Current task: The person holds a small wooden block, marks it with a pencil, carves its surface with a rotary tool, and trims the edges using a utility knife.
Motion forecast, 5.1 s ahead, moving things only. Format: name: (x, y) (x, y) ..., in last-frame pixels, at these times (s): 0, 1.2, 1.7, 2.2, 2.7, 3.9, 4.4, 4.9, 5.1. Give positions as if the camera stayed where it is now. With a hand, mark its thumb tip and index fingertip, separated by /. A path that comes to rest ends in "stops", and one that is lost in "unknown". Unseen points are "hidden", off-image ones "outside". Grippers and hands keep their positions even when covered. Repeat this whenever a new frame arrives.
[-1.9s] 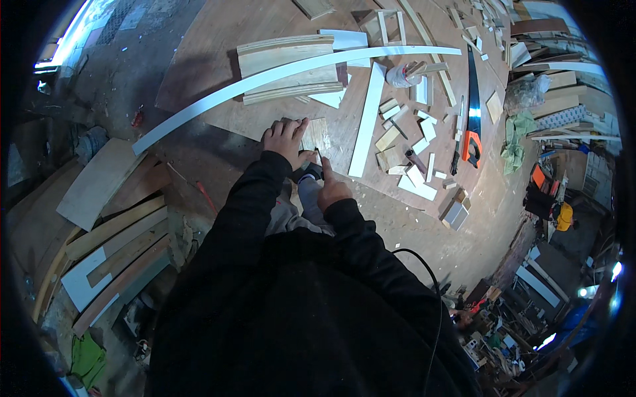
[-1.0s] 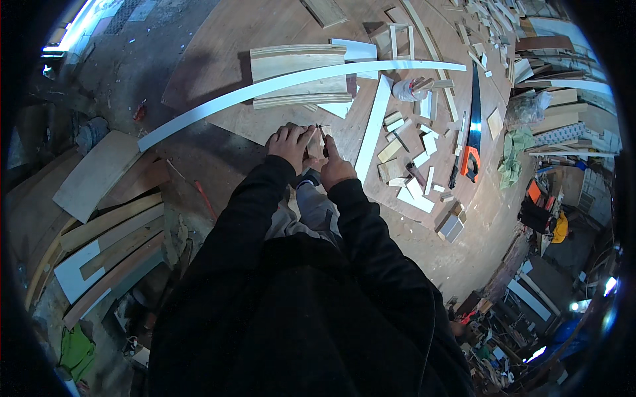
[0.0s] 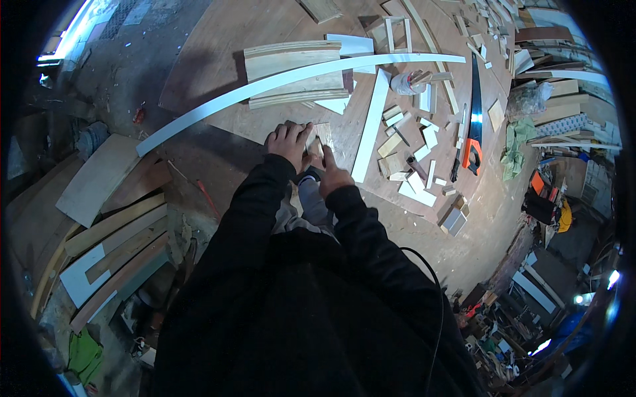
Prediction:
red utility knife: (324, 153) (323, 169) (329, 162) (322, 145) (323, 145) (321, 155) (325, 171) (328, 145) (324, 147)
right hand: (323, 176)/(328, 146) (323, 196)/(331, 163) (330, 185)/(336, 154) (322, 162)/(327, 134) (323, 164)/(328, 133) (319, 177)/(328, 145) (322, 192)/(332, 162) (329, 162)/(333, 133) (327, 163)/(329, 135)

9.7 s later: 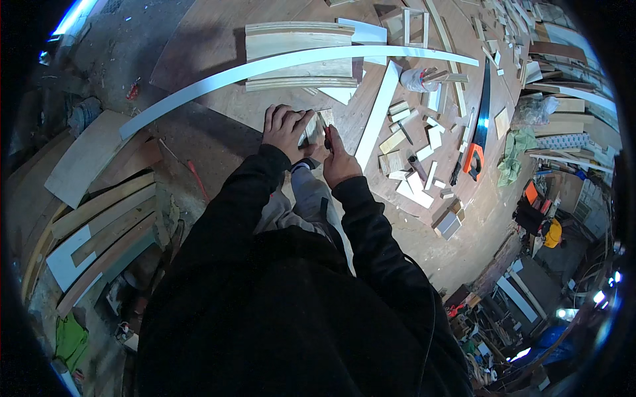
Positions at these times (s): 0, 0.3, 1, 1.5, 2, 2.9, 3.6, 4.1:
small plywood block: (315, 126) (315, 126) (314, 125) (318, 126) (319, 126) (384, 190) (442, 207) (459, 244)
red utility knife: (327, 136) (328, 136) (323, 128) (327, 146) (328, 155) (382, 203) (436, 214) (465, 233)
left hand: (315, 145)/(312, 111) (315, 145)/(314, 111) (313, 145)/(314, 111) (313, 149)/(314, 114) (315, 146)/(313, 112) (369, 194)/(383, 177) (413, 228)/(413, 220) (457, 248)/(458, 239)
right hand: (331, 156)/(334, 127) (330, 157)/(334, 125) (320, 147)/(328, 117) (326, 168)/(331, 138) (329, 181)/(334, 149) (378, 213)/(391, 187) (432, 214)/(444, 195) (471, 250)/(461, 205)

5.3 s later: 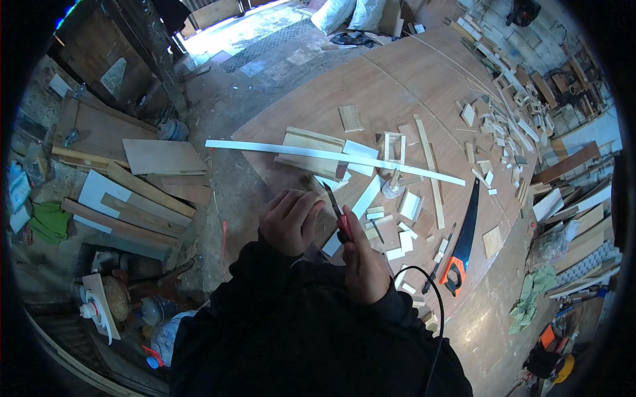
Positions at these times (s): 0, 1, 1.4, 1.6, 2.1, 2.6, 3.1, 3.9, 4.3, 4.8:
small plywood block: (318, 196) (313, 185) (307, 173) (306, 170) (310, 218) (311, 219) (317, 218) stops
red utility knife: (343, 224) (339, 214) (331, 219) (355, 226) (355, 240) (352, 266) (322, 230) (318, 226) (317, 216) (313, 226)
left hand: (319, 203)/(315, 195) (317, 194)/(314, 192) (302, 179)/(299, 178) (288, 172)/(284, 168) (304, 207)/(300, 208) (314, 210)/(312, 207) (304, 226)/(322, 204) stops
right hand: (350, 246)/(350, 208) (344, 236)/(344, 202) (342, 242)/(341, 211) (355, 246)/(360, 212) (354, 248)/(358, 232) (348, 268)/(355, 263) (315, 240)/(331, 228) (308, 235)/(328, 224) (305, 224)/(324, 216) (300, 236)/(319, 226)

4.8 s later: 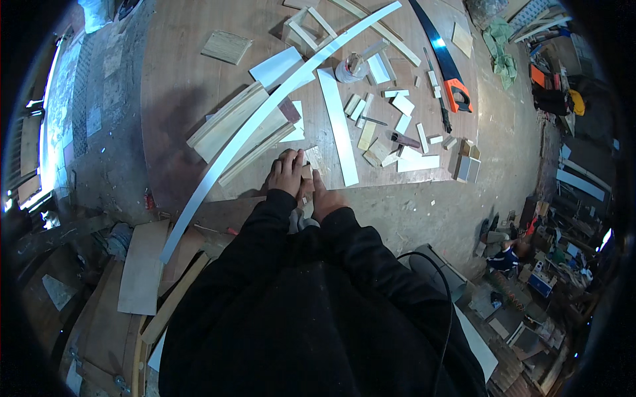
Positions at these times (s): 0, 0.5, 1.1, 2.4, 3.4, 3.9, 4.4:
red utility knife: (314, 176) (326, 180) (316, 169) (317, 179) (316, 166) stops
right hand: (316, 197)/(319, 169) (332, 205)/(333, 173) (320, 189)/(321, 161) (321, 201)/(323, 173) (317, 184)/(320, 157) stops

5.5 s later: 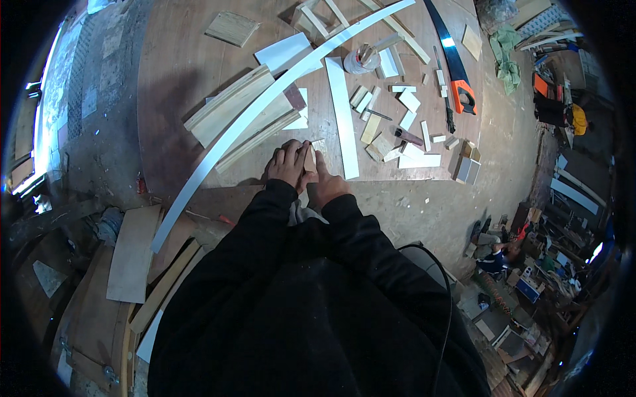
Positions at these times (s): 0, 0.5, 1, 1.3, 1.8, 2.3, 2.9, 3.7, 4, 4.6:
small plywood block: (311, 156) (312, 159) (313, 158) (313, 153) (307, 163) (364, 285) (360, 283) (373, 195) (382, 193) (355, 162)
red utility knife: (317, 160) (318, 165) (320, 179) (325, 195) (395, 249) (390, 289) (402, 269) (412, 198) (428, 183) (384, 141)
left hand: (312, 175)/(306, 143) (310, 178)/(309, 145) (308, 176)/(307, 144) (309, 172)/(305, 140) (307, 169)/(304, 155) (341, 285)/(358, 297) (367, 283)/(354, 266) (369, 165)/(366, 166) (373, 165)/(373, 165) (343, 149)/(335, 153)
right hand: (317, 182)/(322, 152) (321, 188)/(325, 158) (323, 209)/(327, 176) (326, 221)/(330, 190) (386, 261)/(407, 245) (370, 293)/(385, 281) (378, 277)/(376, 270) (399, 192)/(397, 185) (406, 182)/(398, 185) (371, 147)/(368, 152)

